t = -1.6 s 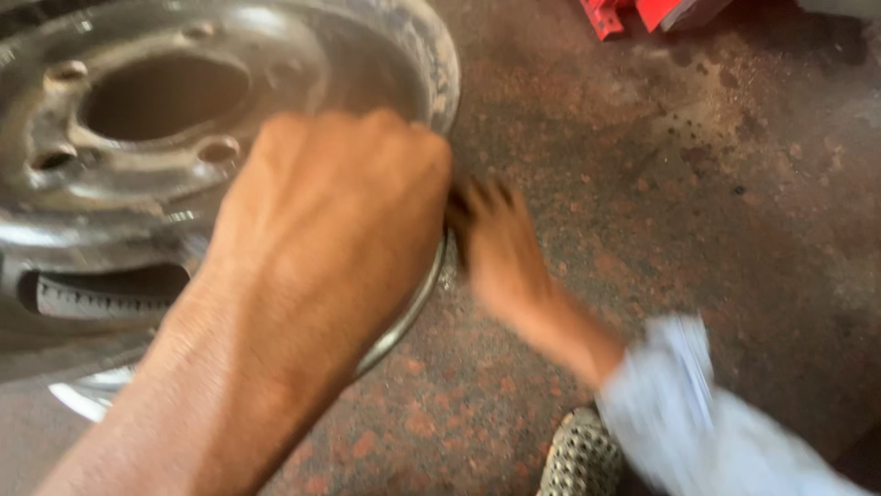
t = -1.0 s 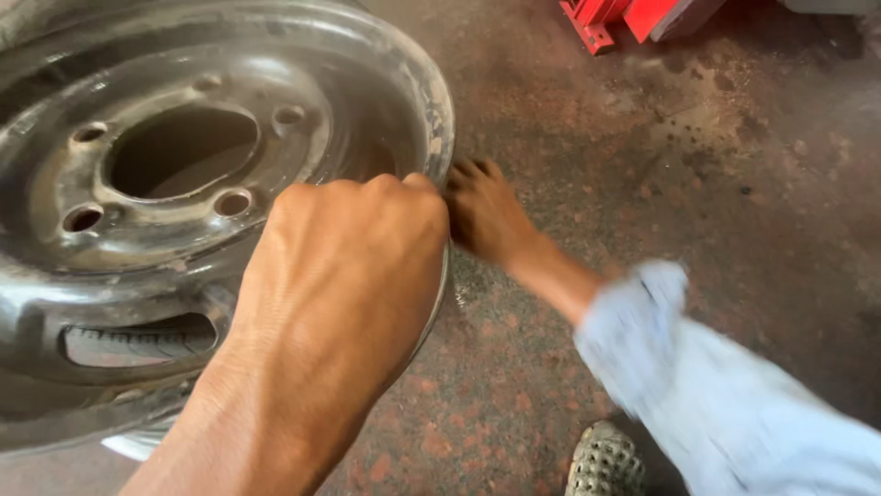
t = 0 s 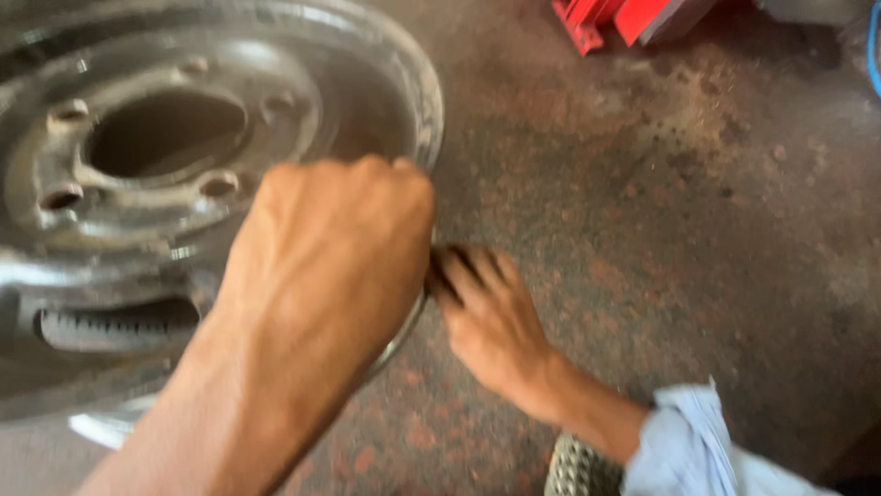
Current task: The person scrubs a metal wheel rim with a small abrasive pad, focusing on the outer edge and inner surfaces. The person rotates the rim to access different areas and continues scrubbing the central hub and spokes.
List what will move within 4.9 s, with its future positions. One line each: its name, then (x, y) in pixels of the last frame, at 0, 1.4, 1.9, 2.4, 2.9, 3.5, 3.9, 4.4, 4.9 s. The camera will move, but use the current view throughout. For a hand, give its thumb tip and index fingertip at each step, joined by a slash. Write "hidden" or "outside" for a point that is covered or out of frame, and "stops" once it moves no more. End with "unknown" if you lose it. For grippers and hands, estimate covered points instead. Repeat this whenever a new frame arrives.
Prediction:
black steel wheel rim: (168, 165) (306, 186) (305, 190) (306, 183) (281, 211) (293, 220) (289, 229) (294, 224) (316, 223)
small abrasive pad: hidden hidden hidden (467, 271) (482, 277) (499, 283) (497, 285) (492, 288) (510, 271)
left hand: (357, 210)/(355, 228) (405, 218)/(376, 229) (410, 224)/(380, 244) (421, 217)/(398, 238) (420, 219)/(402, 240) (438, 237)/(412, 254) (440, 238)/(412, 256) (433, 228)/(419, 243) (456, 241)/(443, 247)
right hand: (457, 280)/(431, 251) (468, 249)/(438, 217) (475, 250)/(445, 218) (471, 276)/(453, 238) (480, 237)/(478, 212) (477, 277)/(473, 269) (469, 289)/(473, 275) (488, 281)/(483, 268) (493, 277)/(495, 267)

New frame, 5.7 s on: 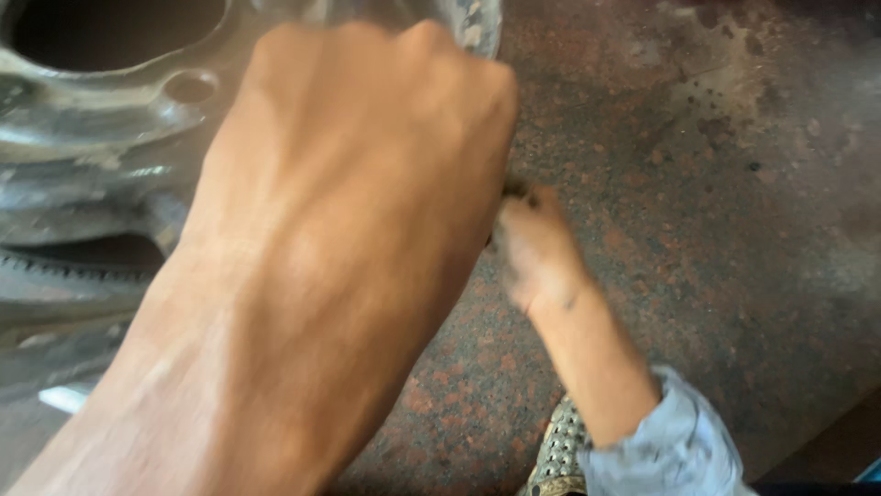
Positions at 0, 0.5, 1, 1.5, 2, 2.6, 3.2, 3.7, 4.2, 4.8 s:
black steel wheel rim: (145, 83) (138, 91) (199, 122) (184, 116) (208, 98) (216, 101) (233, 111) (213, 109) (207, 107) (218, 98)
small abrasive pad: (507, 200) (497, 186) (488, 173) (479, 159) (495, 214) (490, 167) (484, 165) (481, 149) (486, 204) (482, 142)
left hand: (409, 180)/(399, 202) (422, 203)/(404, 217) (423, 202)/(410, 215) (410, 203)/(401, 216) (434, 191)/(423, 192) (434, 191)/(417, 205) (435, 199)/(411, 198) (427, 204)/(410, 218) (417, 212)/(409, 196) (434, 220)/(421, 210)
right hand: (472, 192)/(463, 188) (466, 149)/(452, 145) (446, 137)/(428, 143) (461, 135)/(428, 144) (459, 188)/(448, 186) (456, 186)/(450, 187) (456, 176)/(449, 176) (456, 164)/(453, 174) (456, 177)/(461, 196) (453, 159)/(442, 159)

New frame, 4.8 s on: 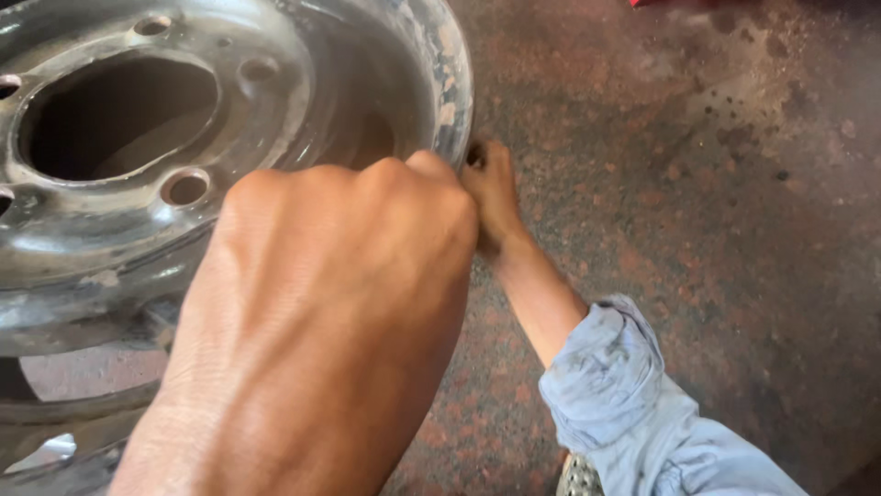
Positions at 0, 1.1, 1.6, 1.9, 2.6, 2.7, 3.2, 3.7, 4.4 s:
black steel wheel rim: (138, 158) (113, 102) outside outside outside (114, 28) (159, 62) outside outside
small abrasive pad: (475, 157) (505, 267) (502, 167) (500, 84) outside outside outside hidden hidden
left hand: (380, 262)/(370, 250) (432, 197)/(413, 170) (483, 218)/(472, 200) (445, 216)/(442, 192) (383, 251)/(405, 199) (361, 266)/(412, 211) outside outside outside
right hand: (444, 176)/(434, 175) (485, 235)/(480, 248) (473, 15)/(458, 18) outside outside outside outside unknown

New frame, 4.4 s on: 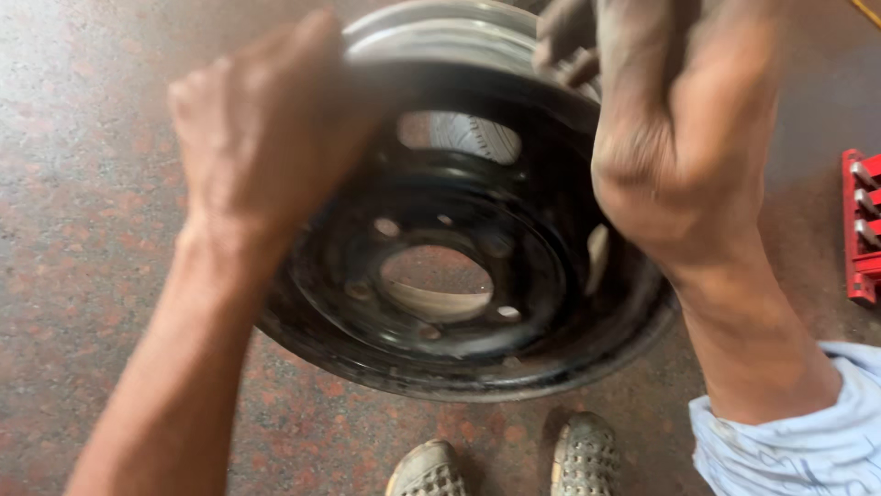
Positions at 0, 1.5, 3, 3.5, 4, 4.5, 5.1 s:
black steel wheel rim: (454, 227) (354, 179) (335, 251) (334, 243) (354, 231) (349, 233) (333, 234)
small abrasive pad: hidden (554, 165) (289, 198) (289, 274) (307, 268) (280, 222) (277, 230)
left hand: (407, 82)/(336, 78) (210, 168)/(195, 150) (232, 253)/(252, 257) (226, 245)/(245, 247) (226, 242)/(244, 243) stops
right hand: (658, 76)/(660, 54) (573, 160)/(563, 148) (314, 222)/(287, 212) (316, 279)/(288, 263) (317, 289)/(297, 256) (296, 262)/(278, 239) (303, 243)/(277, 230)

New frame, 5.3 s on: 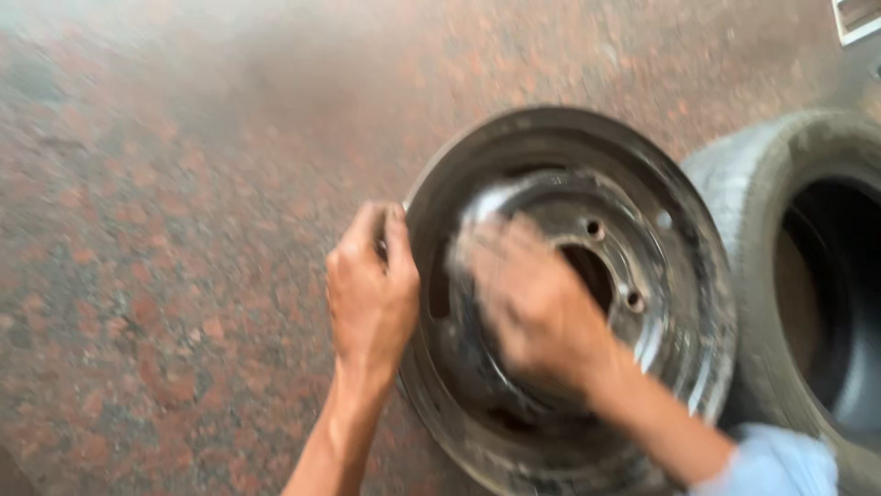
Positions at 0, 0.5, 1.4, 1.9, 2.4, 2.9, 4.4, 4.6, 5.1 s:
black steel wheel rim: (564, 296) (562, 308) (559, 301) (555, 306) (552, 305) (557, 304) (563, 320) (552, 309) (557, 320)
small abrasive pad: (463, 248) (489, 202) (483, 196) (438, 308) (450, 224) (439, 345) (450, 332) (451, 314) (454, 269)
left hand: (390, 201)/(395, 208) (384, 217)/(389, 224) (385, 213)/(389, 220) (379, 205)/(384, 211) (382, 214)/(387, 222) (376, 211)/(381, 217) (380, 237)/(381, 242) (375, 238)/(378, 243) (377, 248)/(380, 250)
right hand: (490, 267)/(468, 227) (490, 250)/(476, 204) (482, 252)/(467, 205) (466, 345)/(442, 295) (472, 280)/(445, 249) (454, 373)/(435, 328) (470, 334)/(445, 320) (454, 308)/(433, 304) (481, 284)/(443, 287)

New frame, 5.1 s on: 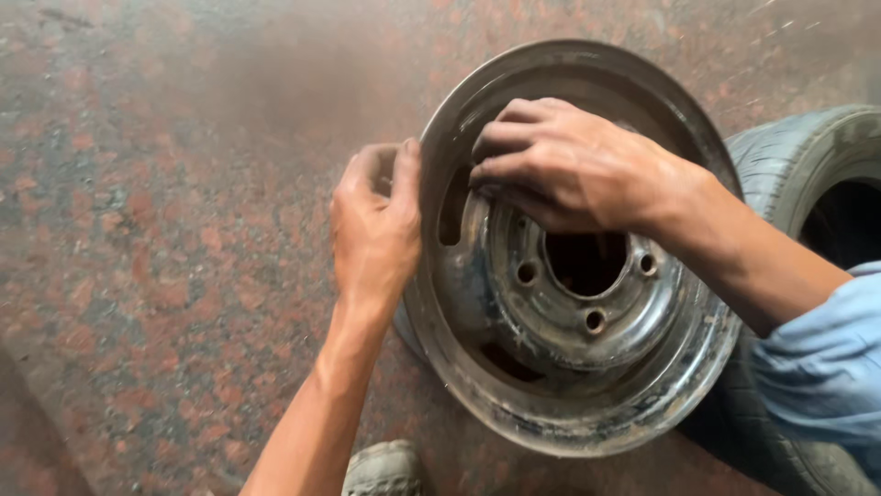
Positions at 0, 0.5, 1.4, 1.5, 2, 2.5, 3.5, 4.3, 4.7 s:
black steel wheel rim: (575, 248) (573, 256) (571, 236) (576, 257) (585, 258) (581, 243) (564, 232) (565, 213) (570, 221)
small abrasive pad: (480, 185) (479, 174) hidden hidden hidden hidden hidden (457, 250) (481, 155)
left hand: (409, 146)/(408, 159) (411, 148)/(410, 161) (403, 134)/(403, 146) (407, 133)/(402, 142) (414, 132)/(410, 142) (409, 122)/(409, 138) (413, 139)/(410, 153) (408, 112)/(409, 131) (403, 111)/(404, 133)
right hand: (505, 203)/(467, 201) (526, 198)/(473, 188) (499, 218)/(461, 221) (495, 227)/(455, 211) (504, 246)/(471, 231) (517, 229)/(469, 232) (490, 225)/(463, 199) (484, 283)/(462, 226) (487, 217)/(478, 158)

